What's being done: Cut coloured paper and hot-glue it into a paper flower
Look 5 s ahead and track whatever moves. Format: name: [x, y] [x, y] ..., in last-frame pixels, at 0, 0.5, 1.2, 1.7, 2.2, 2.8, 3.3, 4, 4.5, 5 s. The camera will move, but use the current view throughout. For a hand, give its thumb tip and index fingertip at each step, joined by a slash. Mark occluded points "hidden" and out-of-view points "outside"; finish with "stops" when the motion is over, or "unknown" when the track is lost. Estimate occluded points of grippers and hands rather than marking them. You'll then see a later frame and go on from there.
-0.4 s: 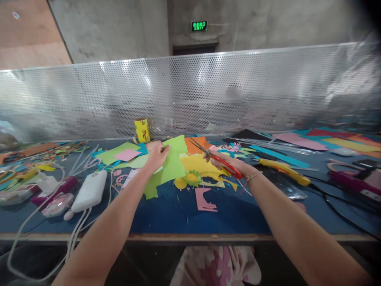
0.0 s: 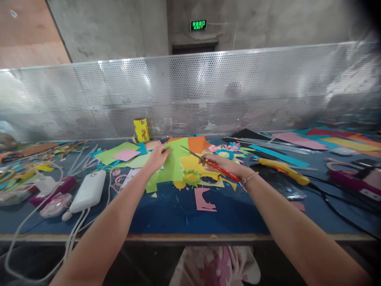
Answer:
red-handled scissors: [211, 164] [211, 168] [210, 170] [210, 170] [211, 169] [210, 169] [209, 172] [209, 176] [209, 176] [207, 179]
notched light green paper sheet: [168, 164] [169, 166] [168, 169] [168, 169] [168, 170] [168, 171] [167, 173] [166, 176] [165, 174] [165, 172]
left hand: [172, 148]/[169, 155] [175, 150]/[172, 156] [177, 154]/[174, 158] [176, 153]/[173, 158] unknown
right hand: [204, 168]/[198, 165] [203, 173]/[196, 167] [204, 176]/[197, 169] [204, 177]/[196, 169] [205, 175]/[198, 168] [204, 175]/[199, 168] [202, 178]/[198, 170] [212, 180]/[202, 171] [210, 179]/[204, 173] [209, 184]/[205, 177]

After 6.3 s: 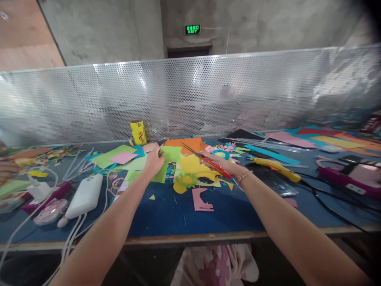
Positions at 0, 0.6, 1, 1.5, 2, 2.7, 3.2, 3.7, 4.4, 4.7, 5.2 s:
red-handled scissors: [208, 161] [205, 162] [206, 163] [208, 162] [207, 161] [205, 159] [208, 160] [210, 153] [206, 161] stops
notched light green paper sheet: [160, 166] [167, 163] [176, 171] [178, 172] [177, 172] [178, 172] hidden hidden [176, 171] stops
left hand: [163, 154]/[164, 153] [167, 150]/[167, 150] [173, 149]/[170, 153] [176, 150]/[174, 152] [178, 151]/[173, 153] [179, 152]/[175, 152] unknown
right hand: [201, 162]/[195, 158] [194, 162]/[197, 161] [194, 158]/[197, 162] [198, 155]/[195, 159] [197, 155]/[197, 161] [193, 153]/[199, 160] [194, 156]/[201, 160] [198, 151]/[203, 155] [192, 158]/[198, 163] [192, 158]/[200, 164] [191, 158]/[201, 163]

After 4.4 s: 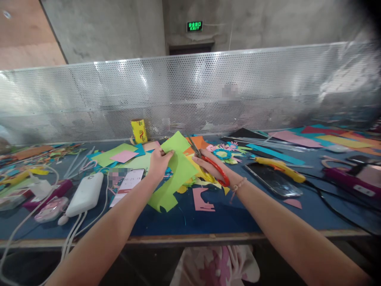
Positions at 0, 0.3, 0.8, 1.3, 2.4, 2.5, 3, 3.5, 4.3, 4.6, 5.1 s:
red-handled scissors: [207, 160] [207, 160] [207, 161] [208, 160] [212, 157] [212, 160] [212, 165] [212, 168] stops
notched light green paper sheet: [176, 170] [177, 171] [178, 171] [180, 173] [168, 163] [167, 163] [167, 166] [168, 169] stops
left hand: [175, 151]/[174, 148] [176, 152]/[175, 147] [177, 152]/[175, 148] [178, 154]/[177, 150] [169, 151]/[170, 152] [167, 150]/[167, 153] [170, 150]/[167, 157] [173, 154]/[170, 159] [173, 153]/[172, 158] [172, 152]/[172, 157] [173, 151]/[169, 157]
right hand: [192, 157]/[199, 162] [192, 157]/[201, 163] [191, 157]/[202, 162] [194, 156]/[203, 163] [200, 162]/[204, 154] [201, 165]/[203, 157] [201, 173]/[202, 166] [202, 176]/[201, 170] [201, 175]/[205, 172] [201, 177]/[201, 170] [201, 178]/[199, 169]

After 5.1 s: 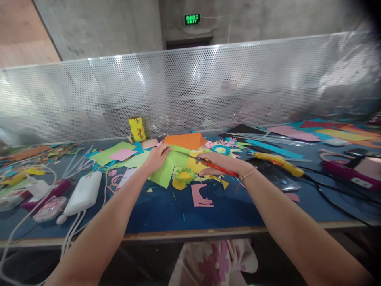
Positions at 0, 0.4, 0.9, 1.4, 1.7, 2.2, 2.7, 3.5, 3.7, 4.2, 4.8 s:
red-handled scissors: [210, 164] [209, 164] [208, 163] [209, 163] [208, 163] [209, 161] [205, 169] [205, 174] stops
notched light green paper sheet: [166, 168] [165, 168] [165, 168] [164, 168] [164, 168] [154, 157] [156, 166] [164, 169] stops
left hand: [170, 148]/[167, 155] [170, 148]/[166, 155] [170, 148]/[165, 154] [170, 147]/[165, 154] [170, 146]/[163, 153] [155, 145]/[160, 146] [165, 150]/[166, 152] [175, 159]/[180, 161] [175, 158]/[179, 160] [178, 161]/[181, 163] [178, 162]/[181, 163]
right hand: [199, 174]/[197, 166] [200, 174]/[198, 165] [200, 174]/[199, 165] [200, 173]/[199, 166] [200, 173]/[199, 166] [202, 168]/[200, 159] [199, 176]/[194, 167] [199, 182]/[194, 175] [199, 182]/[193, 175] [202, 178]/[192, 173] [202, 182]/[195, 177]

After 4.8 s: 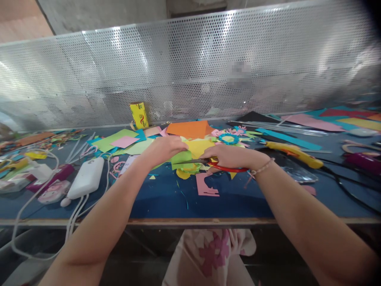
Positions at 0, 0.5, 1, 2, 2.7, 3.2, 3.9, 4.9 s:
red-handled scissors: [211, 164] [216, 160] [227, 157] stops
notched light green paper sheet: [168, 158] [166, 151] [170, 145] [167, 138] [153, 148] stops
small light green paper strip: [186, 167] [186, 167] [186, 167] [203, 137] [188, 139] [186, 139] [185, 138] hidden
left hand: [183, 149]/[186, 151] [177, 141]/[180, 142] [173, 128]/[174, 130] [166, 133]/[168, 124] [195, 146]/[196, 147] [192, 144]/[194, 143] [192, 140]/[194, 143] [180, 151]/[182, 143]
right hand: [208, 171]/[200, 166] [211, 167]/[201, 156] [213, 140]/[211, 140] [204, 138]/[203, 135] [198, 143]/[196, 141] [200, 142]/[193, 144] [200, 144]/[192, 144] [204, 141]/[205, 148]

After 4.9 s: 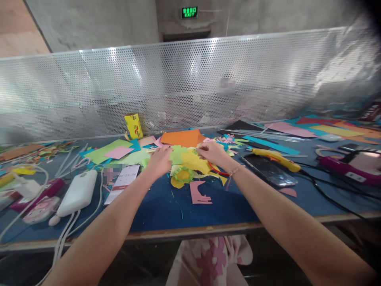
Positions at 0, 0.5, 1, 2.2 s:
red-handled scissors: [215, 168] [215, 163] [215, 143] hidden
notched light green paper sheet: [146, 160] [165, 158] [168, 150] [163, 149]
left hand: [174, 161]/[176, 152] [172, 168]/[172, 162] [168, 157]/[169, 146] [164, 137]/[164, 136]
right hand: [196, 150]/[197, 156] [218, 166]/[217, 159] [210, 147]/[213, 141] unknown

